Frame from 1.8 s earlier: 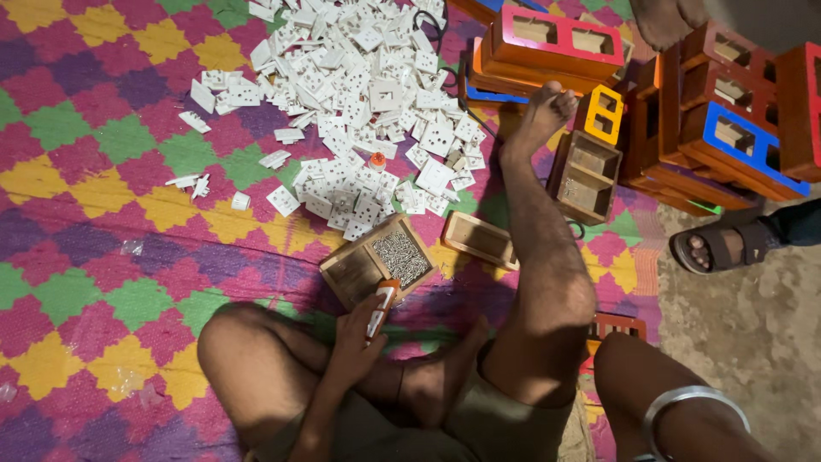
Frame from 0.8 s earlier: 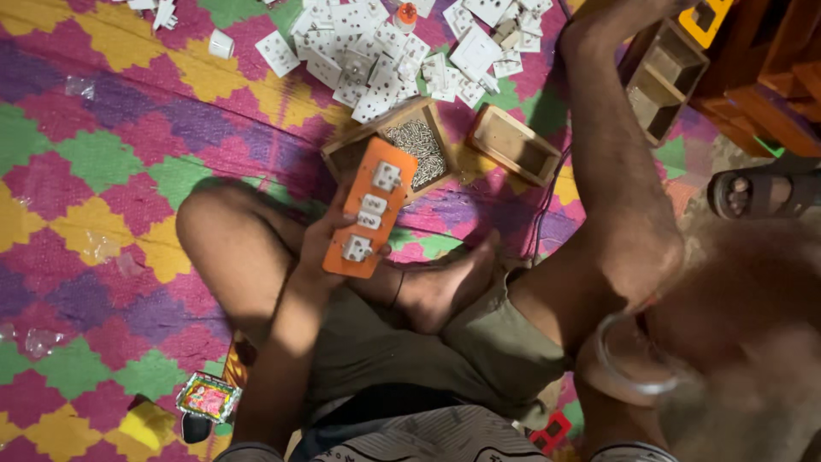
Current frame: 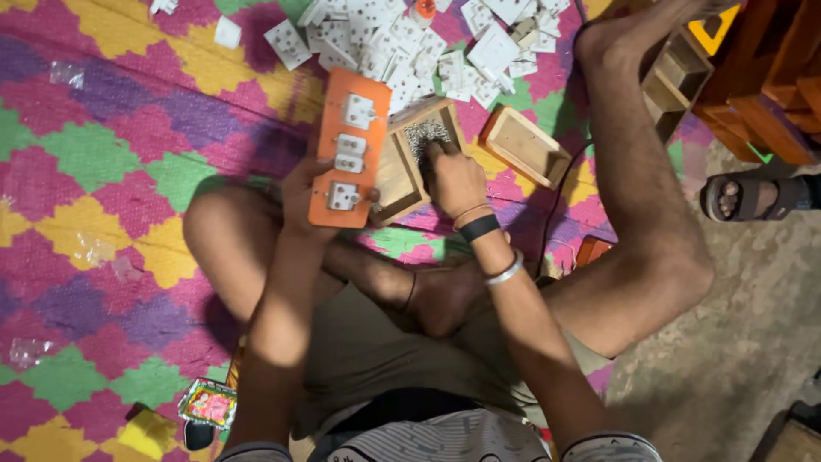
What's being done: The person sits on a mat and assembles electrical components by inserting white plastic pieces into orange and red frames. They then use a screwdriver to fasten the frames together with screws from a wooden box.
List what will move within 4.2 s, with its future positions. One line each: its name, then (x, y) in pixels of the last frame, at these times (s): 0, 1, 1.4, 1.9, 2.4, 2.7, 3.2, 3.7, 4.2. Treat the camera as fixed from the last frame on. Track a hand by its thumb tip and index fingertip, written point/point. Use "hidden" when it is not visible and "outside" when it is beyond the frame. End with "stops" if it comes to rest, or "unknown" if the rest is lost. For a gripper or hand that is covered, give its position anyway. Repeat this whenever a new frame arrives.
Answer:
orange faceplate with white switches and sockets: (349, 149) (352, 153) (341, 147) (333, 140) (354, 148) (361, 149) (390, 166) (396, 176) (386, 183)
left hand: (327, 149)/(356, 122) (333, 161)/(345, 111) (320, 147)/(342, 120) (317, 149)/(323, 95) (345, 157)/(344, 102) (351, 158)/(350, 103) (369, 178)/(389, 128) (390, 190)/(406, 143) (383, 189)/(400, 144)
right hand: (422, 163)/(426, 149) (364, 198)/(366, 199) (358, 208)/(354, 196) (416, 151)/(427, 163) (468, 162)/(465, 159) (471, 165)/(468, 148) (432, 145)/(426, 142) (425, 149)/(425, 144) (412, 152)/(411, 147)

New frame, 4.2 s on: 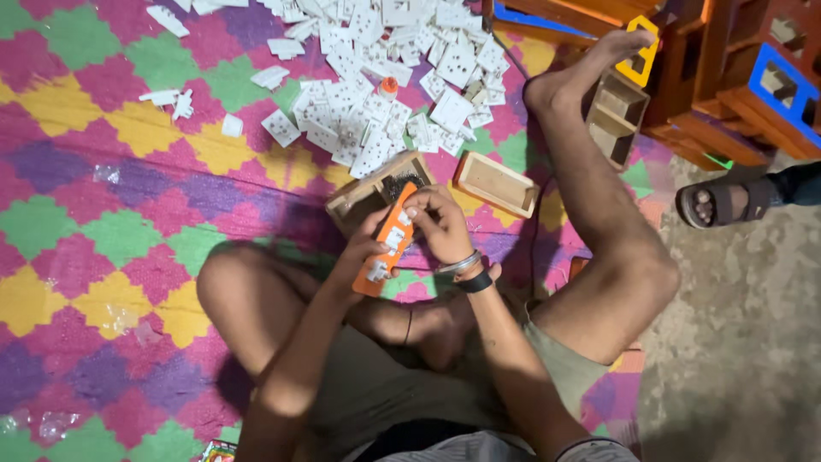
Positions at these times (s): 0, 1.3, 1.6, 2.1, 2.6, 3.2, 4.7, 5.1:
orange faceplate with white switches and sockets: (389, 240) (387, 226) (391, 231) (396, 237) (397, 238) (391, 242) (398, 235) (405, 234)
left hand: (387, 245)/(397, 205) (391, 232)/(398, 190) (395, 238)/(399, 197) (396, 246)/(402, 206) (397, 250)/(401, 210) (387, 256)/(395, 214) (393, 259)/(399, 214) (400, 260)/(407, 214)
right hand: (408, 209)/(406, 206) (400, 187)/(406, 188) (408, 182)/(410, 188) (409, 191)/(415, 194) (415, 194)/(417, 197) (411, 216)/(415, 213) (472, 216)/(475, 214) (469, 206)/(472, 205)

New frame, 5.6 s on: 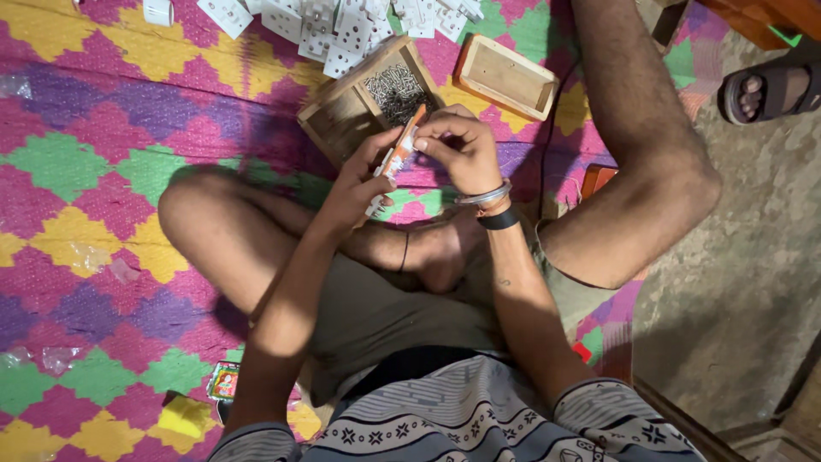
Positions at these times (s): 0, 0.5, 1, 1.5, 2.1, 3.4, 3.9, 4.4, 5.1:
orange faceplate with white switches and sockets: (396, 157) (391, 169) (387, 171) (383, 172) (386, 180) (383, 172) (379, 179) stops
left hand: (391, 186)/(399, 131) (391, 187)/(400, 133) (387, 188)/(396, 135) (383, 188)/(392, 137) (386, 197)/(397, 145) (384, 197)/(395, 141) (376, 194)/(393, 141) (378, 199)/(387, 145) (376, 203)/(385, 147)
right hand: (420, 144)/(421, 138) (418, 145)/(417, 136) (412, 146)/(413, 138) (408, 145)/(410, 138) (411, 132)/(419, 131) (405, 160)/(408, 151) (422, 152)/(420, 145) (408, 159)/(406, 150) (401, 160)/(404, 152)

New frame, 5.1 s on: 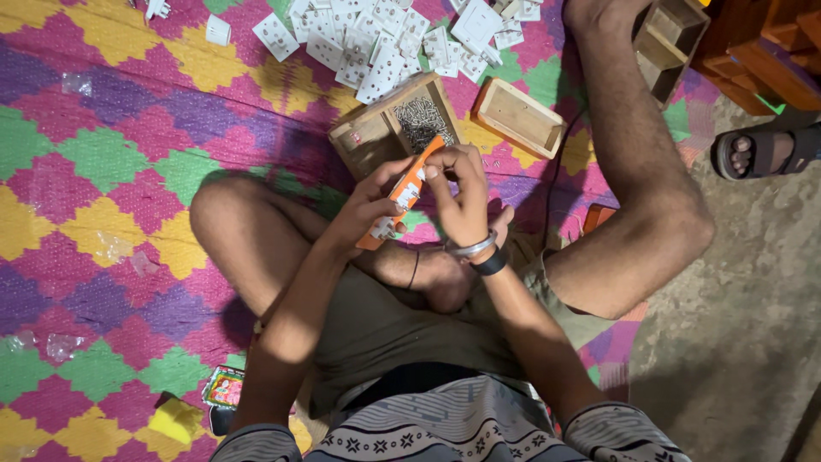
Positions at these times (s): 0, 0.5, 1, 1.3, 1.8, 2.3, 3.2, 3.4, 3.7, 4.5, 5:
orange faceplate with white switches and sockets: (403, 193) (410, 195) (414, 198) (406, 178) (471, 143) (513, 121) hidden hidden hidden hidden hidden
orange box with red three-slot faceplate: hidden hidden hidden hidden (664, 254) (664, 254) (664, 254) (664, 254) (664, 254) (664, 254) (643, 260)
left hand: (400, 210)/(414, 160) (404, 218)/(420, 168) (416, 207)/(425, 168) (415, 204)/(401, 159) (464, 166)/(502, 109) (494, 138)/(551, 100) unknown
right hand: (429, 171)/(433, 164) (437, 164)/(444, 165) (438, 161)/(449, 162) (515, 178)/(525, 167) (612, 207)/(634, 194) (635, 212)/(641, 200) (628, 210)/(638, 198) (625, 206)/(638, 193) (601, 210)/(616, 196) (591, 257)/(614, 251) (684, 234)/(664, 246)

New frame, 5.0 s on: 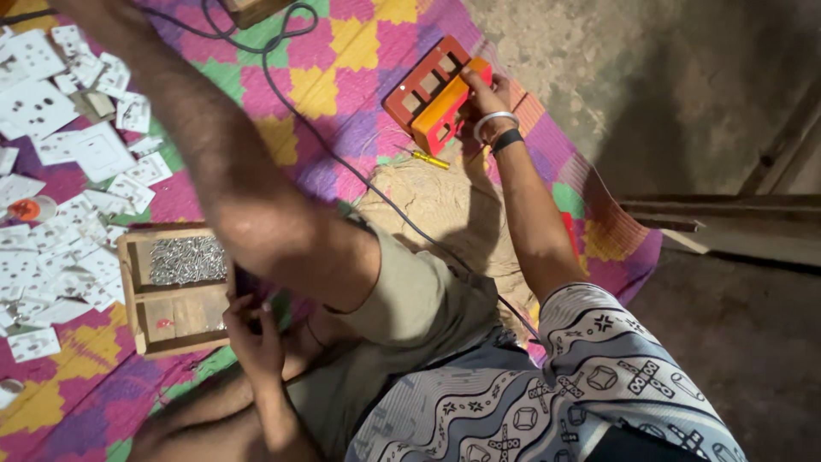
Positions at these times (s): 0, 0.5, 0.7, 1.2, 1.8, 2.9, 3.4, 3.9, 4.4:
orange box with red three-slot faceplate: (452, 108) (340, 327) (274, 401) (274, 345) (279, 318) (229, 421) (235, 411) (309, 393) (313, 399)
yellow-handled screwdriver: (426, 158) (426, 158) (426, 158) (446, 144) (471, 128) (355, 341) (371, 340) (388, 348) (380, 344)
left hand: (265, 300)/(248, 292) (328, 416)/(258, 317) (255, 407)/(259, 319) (231, 374)/(261, 308) (251, 342)/(283, 295) (217, 413)/(233, 323) (238, 410)/(240, 328) (306, 390)/(304, 332) (306, 394)/(309, 340)
right hand: (458, 38)/(468, 55) (386, 322)/(357, 201) (344, 246)/(330, 197) (423, 144)/(432, 129) (472, 139)/(448, 119) (331, 368)/(301, 367) (350, 364)/(324, 359) (372, 366)/(351, 367) (372, 355)/(343, 371)

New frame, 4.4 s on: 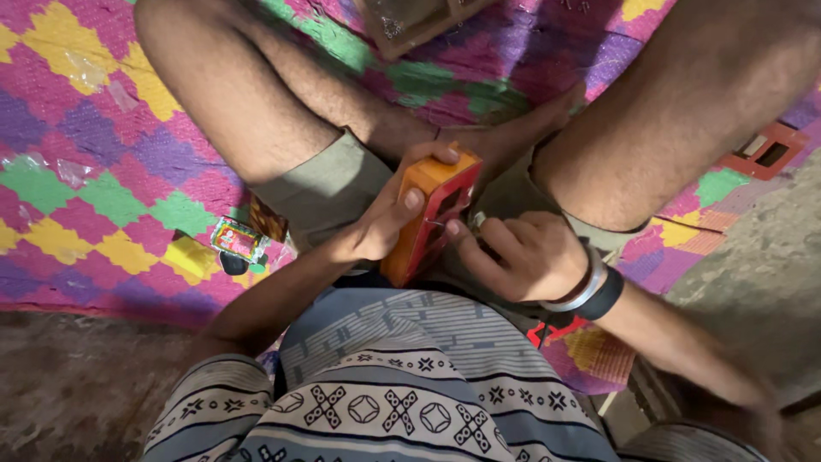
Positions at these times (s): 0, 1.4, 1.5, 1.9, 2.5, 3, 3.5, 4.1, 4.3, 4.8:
orange box with red three-slot faceplate: (431, 216) (406, 192) (407, 192) (407, 210) (406, 218) (406, 226) (398, 226) (400, 225) (400, 220) (397, 217)
yellow-handled screwdriver: (468, 231) (464, 188) (469, 208) (432, 260) (430, 276) (428, 281) (419, 273) (443, 269) (446, 262) (437, 248)
left hand: (413, 195)/(449, 155) (376, 155)/(417, 116) (376, 167)/(414, 121) (384, 194)/(412, 160) (388, 221)/(424, 177) (397, 230)/(432, 196) (388, 222)/(420, 189) (390, 215)/(422, 182) (391, 207)/(422, 175) (384, 180)/(415, 163)
right hand: (480, 242)/(455, 222) (467, 209)/(463, 194) (463, 224)/(459, 203) (439, 269)/(421, 241) (447, 281)/(422, 266) (438, 292)/(420, 280) (428, 286)/(413, 271) (417, 259)/(446, 257) (418, 254)/(448, 243) (429, 234)/(440, 214)

